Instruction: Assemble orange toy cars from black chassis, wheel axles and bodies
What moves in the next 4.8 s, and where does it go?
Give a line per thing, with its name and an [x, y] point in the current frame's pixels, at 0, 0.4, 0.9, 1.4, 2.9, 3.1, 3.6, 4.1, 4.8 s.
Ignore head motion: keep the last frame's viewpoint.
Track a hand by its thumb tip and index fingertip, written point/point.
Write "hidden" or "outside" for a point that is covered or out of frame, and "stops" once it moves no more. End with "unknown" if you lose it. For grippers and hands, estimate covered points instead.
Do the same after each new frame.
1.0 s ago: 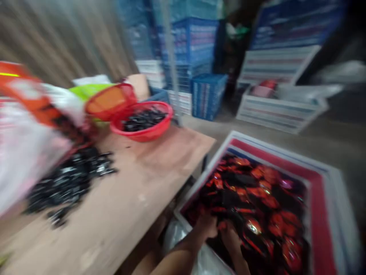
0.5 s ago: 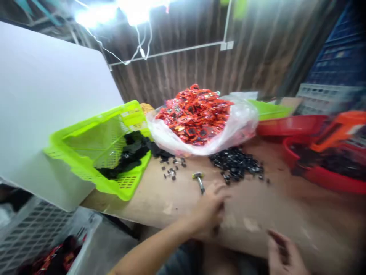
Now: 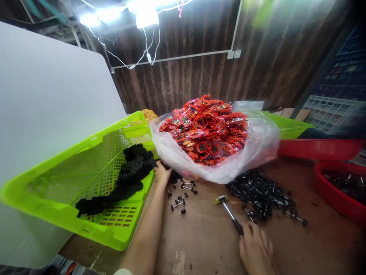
black toy car chassis: [172, 175] [164, 178] [152, 194] [172, 194] [225, 261] [219, 246] [221, 245] [191, 233] [196, 210]
wheel axle with gearbox: hidden hidden hidden hidden [225, 221] [229, 225] [222, 227] [191, 215] [186, 204]
left hand: [171, 167]/[161, 164] [160, 173]/[157, 167] [149, 189]/[140, 184] [171, 191]/[164, 185] [230, 250]/[230, 240] [229, 241]/[224, 232] [228, 242]/[230, 235] [198, 226]/[193, 223] [198, 206]/[191, 204]
right hand: [241, 233]/[235, 223] [183, 189]/[181, 184] [174, 203]/[173, 194] [250, 213]/[249, 212] [226, 226]/[227, 216] [229, 233]/[229, 221] [228, 238]/[225, 223] [204, 210]/[200, 202] [207, 223]/[204, 226]

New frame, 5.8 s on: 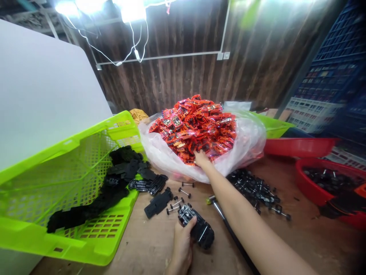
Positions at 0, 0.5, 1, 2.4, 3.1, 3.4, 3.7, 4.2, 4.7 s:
small hammer with black handle: [228, 225] [228, 225] [228, 225] [228, 225] [228, 225] [228, 225] [228, 225] [228, 225] outside
black toy car chassis: [196, 226] [182, 224] [187, 226] hidden hidden [213, 265] [211, 253] [210, 258] [203, 238]
orange toy car body: hidden [220, 211] [219, 251] [204, 246] [207, 254] [212, 250] [209, 244] [202, 240] [206, 238]
wheel axle with gearbox: [186, 215] [175, 212] [181, 211] hidden hidden hidden hidden hidden hidden
thin wheel axle: [203, 233] [187, 233] [191, 238] hidden hidden hidden hidden hidden hidden
left hand: [196, 215]/[190, 212] [184, 215]/[176, 209] [188, 222]/[181, 207] [203, 243]/[197, 228] [204, 244]/[201, 242] [207, 261]/[205, 237] [212, 253]/[209, 240] [208, 243]/[205, 242] [197, 233]/[194, 225]
right hand: [192, 156]/[194, 153] [212, 183]/[214, 190] [213, 254]/[225, 240] [212, 258]/[206, 245] [217, 260]/[213, 254] [220, 237]/[213, 241] [219, 258]/[213, 247] [217, 226]/[216, 236] outside

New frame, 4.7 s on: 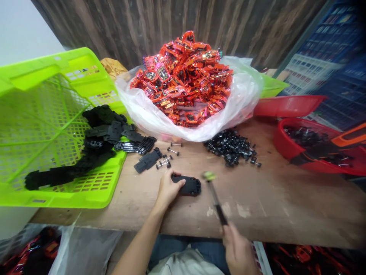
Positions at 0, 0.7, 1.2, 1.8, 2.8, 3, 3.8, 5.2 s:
small hammer with black handle: [218, 206] [205, 182] stops
black toy car chassis: [186, 185] [197, 175] hidden hidden hidden hidden hidden hidden
black toy car chassis: [148, 160] [148, 160] [151, 156] [151, 178] [196, 199] [192, 198] [163, 196] [170, 178]
orange toy car body: [190, 185] [197, 182] [255, 191] stops
wheel axle with gearbox: hidden hidden hidden [221, 161] [201, 179] [197, 182] [165, 179] [161, 168]
left hand: [182, 181]/[180, 176] [187, 185]/[198, 175] [149, 156]/[147, 153] [153, 164]/[144, 170] [201, 192]/[198, 189] [198, 192]/[196, 190] [167, 187]/[162, 183] [170, 171]/[164, 168]
right hand: [229, 223]/[221, 226] [196, 183]/[194, 173] [252, 203]/[252, 195] [221, 161]/[221, 162] [205, 188]/[204, 180] [200, 189]/[199, 181] [177, 171]/[171, 164] [194, 118]/[195, 119]

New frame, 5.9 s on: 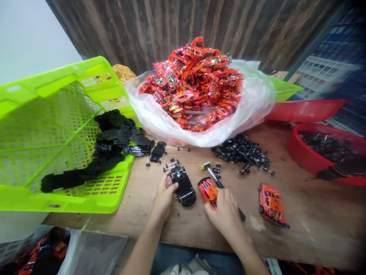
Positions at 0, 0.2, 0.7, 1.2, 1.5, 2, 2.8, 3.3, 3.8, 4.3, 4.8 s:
small hammer with black handle: [221, 186] [221, 186] [221, 186] [221, 186] [221, 186] [221, 186] [221, 186] [221, 186] [236, 199] [223, 198] [219, 195]
black toy car chassis: [183, 186] [193, 191] [197, 190] hidden hidden hidden [202, 204] [204, 208] [197, 193] [190, 184] [191, 191]
orange toy car body: [209, 192] [205, 193] [206, 192] [204, 196] [209, 207] [198, 198] [200, 197] [196, 196] [189, 188] [182, 180] [208, 191]
wheel axle with gearbox: [178, 174] [191, 180] hidden hidden hidden hidden hidden hidden hidden hidden hidden
thin wheel axle: [186, 195] [196, 204] hidden hidden hidden hidden hidden hidden hidden hidden hidden
left hand: [181, 183]/[173, 171] [193, 190]/[187, 177] [200, 191]/[197, 179] [204, 195]/[200, 185] [211, 208]/[203, 193] [196, 195]/[194, 190] [201, 205]/[197, 191] [203, 198]/[200, 198] [193, 189]/[190, 183] [188, 186]/[184, 166] [197, 194]/[211, 188]
right hand: [211, 203]/[215, 192] [204, 202]/[212, 187] [202, 201]/[213, 185] [204, 205]/[210, 188] [212, 196]/[208, 189] [204, 204]/[200, 195] [206, 209]/[203, 198] [211, 186]/[208, 193] [237, 215]/[229, 214] [225, 211]/[222, 207] [212, 195]/[207, 183]

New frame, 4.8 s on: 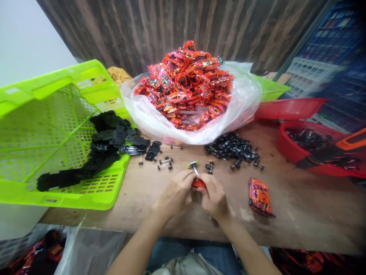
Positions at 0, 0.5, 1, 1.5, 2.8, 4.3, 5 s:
black toy car chassis: [183, 186] [184, 193] [180, 194] hidden hidden hidden hidden
black toy car chassis: [153, 150] [153, 150] [153, 150] [153, 150] [188, 186] [164, 188] [159, 173]
orange toy car body: [198, 184] [184, 186] [179, 189] [227, 186] [242, 189] stops
wheel axle with gearbox: [210, 167] [210, 167] [210, 167] [210, 167] [211, 174] [168, 172] [152, 172]
left hand: [188, 187]/[200, 181] [177, 190]/[183, 188] [174, 192]/[175, 186] [189, 189]/[195, 178] [192, 179]/[182, 175] [166, 180]/[164, 178] [164, 173]/[156, 170]
right hand: [201, 188]/[196, 176] [190, 193]/[188, 180] [190, 193]/[188, 187] [232, 202]/[228, 194] [209, 175]/[212, 174] [167, 181]/[168, 171] [171, 171]/[170, 171]

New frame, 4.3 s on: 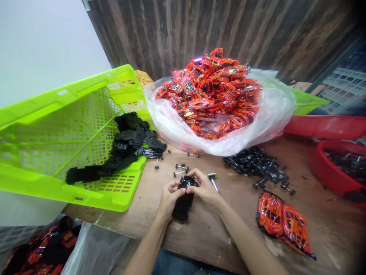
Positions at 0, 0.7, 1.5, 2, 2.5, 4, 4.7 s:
black toy car chassis: [184, 199] [178, 181] [195, 191] [187, 186] [215, 196] [212, 202] hidden
orange toy car body: hidden hidden hidden [244, 197] [245, 202] [225, 206] [203, 202]
wheel axle with gearbox: [188, 182] [170, 178] [186, 183] [180, 177] [212, 184] hidden hidden
thin wheel axle: hidden [193, 176] [201, 196] [191, 194] [218, 208] hidden hidden
left hand: [186, 190]/[183, 188] [183, 181]/[173, 177] [195, 188]/[186, 183] [189, 183]/[179, 174] [212, 191]/[204, 179] [229, 207]/[223, 191] [194, 197]/[188, 183]
right hand: [186, 192]/[188, 180] [192, 181]/[190, 181] [206, 123]/[207, 120] [241, 169]/[232, 172] [234, 206]/[246, 196] [225, 213]/[229, 196] [210, 209]/[206, 201]

